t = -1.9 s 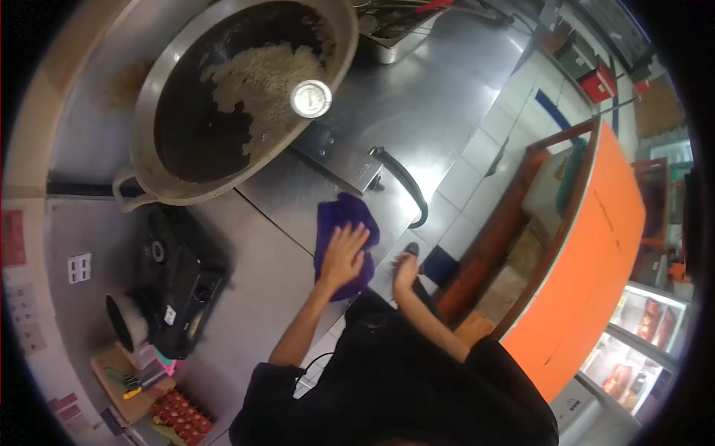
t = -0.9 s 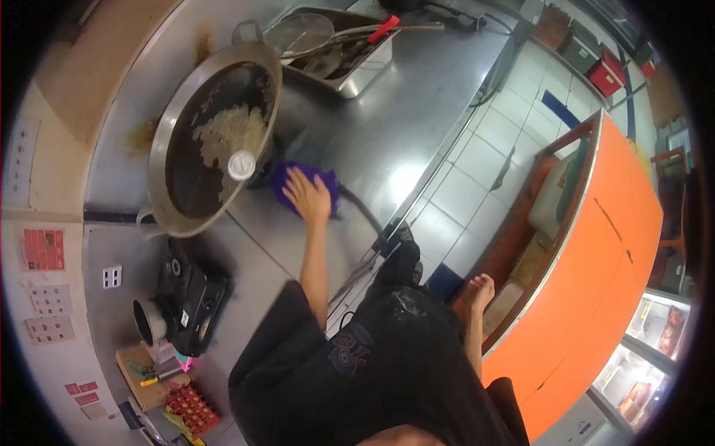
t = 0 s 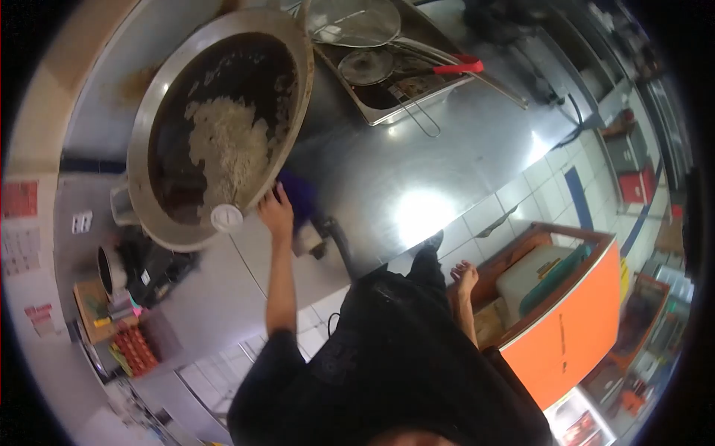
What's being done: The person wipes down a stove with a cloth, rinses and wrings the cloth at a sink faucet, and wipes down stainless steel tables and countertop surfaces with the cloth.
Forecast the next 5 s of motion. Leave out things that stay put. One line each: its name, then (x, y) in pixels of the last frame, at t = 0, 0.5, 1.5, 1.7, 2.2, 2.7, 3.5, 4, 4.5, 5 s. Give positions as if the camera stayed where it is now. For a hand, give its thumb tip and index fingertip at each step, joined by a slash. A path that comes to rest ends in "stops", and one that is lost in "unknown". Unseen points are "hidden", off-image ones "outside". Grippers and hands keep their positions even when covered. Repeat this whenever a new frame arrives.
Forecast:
purple cloth: (296, 197) (388, 207) (303, 86) (314, 112) (422, 158) (366, 215) (439, 144) (423, 133) (464, 57) (440, 28)
left hand: (278, 185)/(273, 182) (393, 216)/(379, 206) (306, 82)/(292, 78) (341, 105)/(330, 91) (439, 149)/(417, 141) (373, 201)/(350, 208) (446, 133)/(431, 125) (433, 121)/(420, 121) (473, 55)/(458, 48) (448, 21)/(432, 14)
right hand: (469, 263)/(463, 261) (529, 233)/(523, 231) (533, 174)/(528, 173) (531, 174)/(525, 173) (498, 128)/(493, 128) (521, 118)/(514, 119) (555, 152)/(545, 155) (574, 155)/(562, 154) (592, 176)/(584, 179) (596, 181)/(589, 184)

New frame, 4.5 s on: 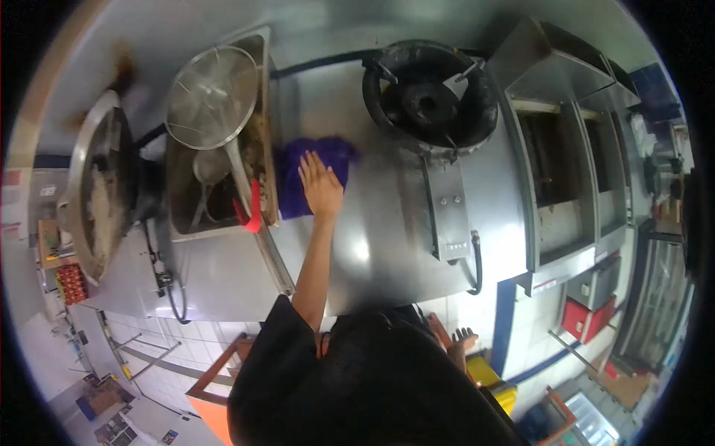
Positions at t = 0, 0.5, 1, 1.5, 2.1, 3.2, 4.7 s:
purple cloth: (313, 173) (325, 112) (373, 172) (477, 297) (504, 119) (601, 257) (610, 249)
left hand: (329, 171)/(314, 156) (345, 101)/(328, 89) (386, 175)/(377, 155) (469, 282)/(464, 285) (513, 132)/(505, 119) (597, 274)/(605, 265) (611, 261)/(614, 249)
right hand: (476, 334)/(468, 328) (475, 341)/(470, 337) (497, 317)/(489, 313) (495, 333)/(488, 330) (488, 366)/(482, 362) (533, 358)/(529, 356) (531, 342)/(526, 341)

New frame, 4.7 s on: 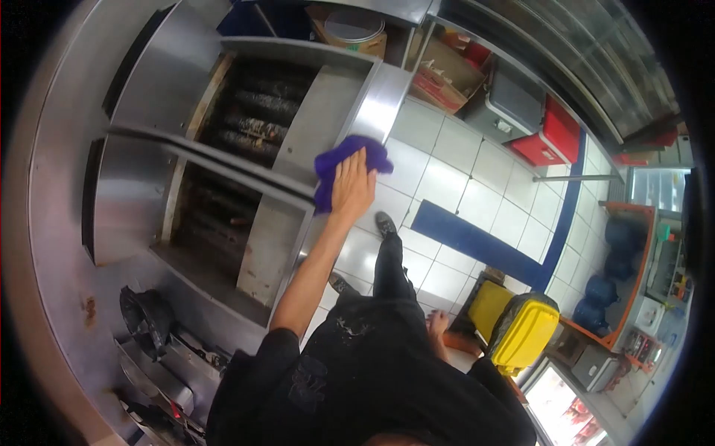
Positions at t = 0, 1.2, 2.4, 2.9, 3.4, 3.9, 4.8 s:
purple cloth: (347, 167) (299, 301) (229, 431) (217, 421) (210, 434) (225, 427) outside
left hand: (374, 171)/(361, 148) (323, 293)/(315, 288) (305, 430)/(309, 427) (323, 441)/(328, 438) outside outside outside
right hand: (439, 308)/(433, 310) (353, 214)/(363, 221) (239, 437)/(224, 434) (226, 426)/(214, 420) (213, 436)/(202, 433) (222, 426)/(214, 422) outside

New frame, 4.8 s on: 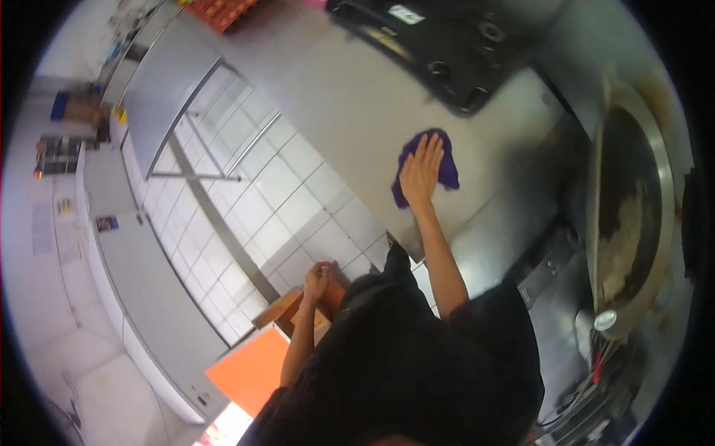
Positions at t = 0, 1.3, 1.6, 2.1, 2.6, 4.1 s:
purple cloth: (427, 166) (236, 41) (175, 86) (155, 90) (129, 147) (127, 83)
left hand: (326, 269)/(327, 265) (207, 168)/(211, 170) (198, 179)/(204, 184) (211, 233)/(217, 236) (129, 214)/(131, 215) (118, 95)/(119, 97)
right hand: (412, 154)/(427, 137) (232, 43)/(233, 32) (170, 96)/(166, 93) (151, 97)/(149, 91) (130, 156)/(125, 154) (126, 80)/(128, 76)

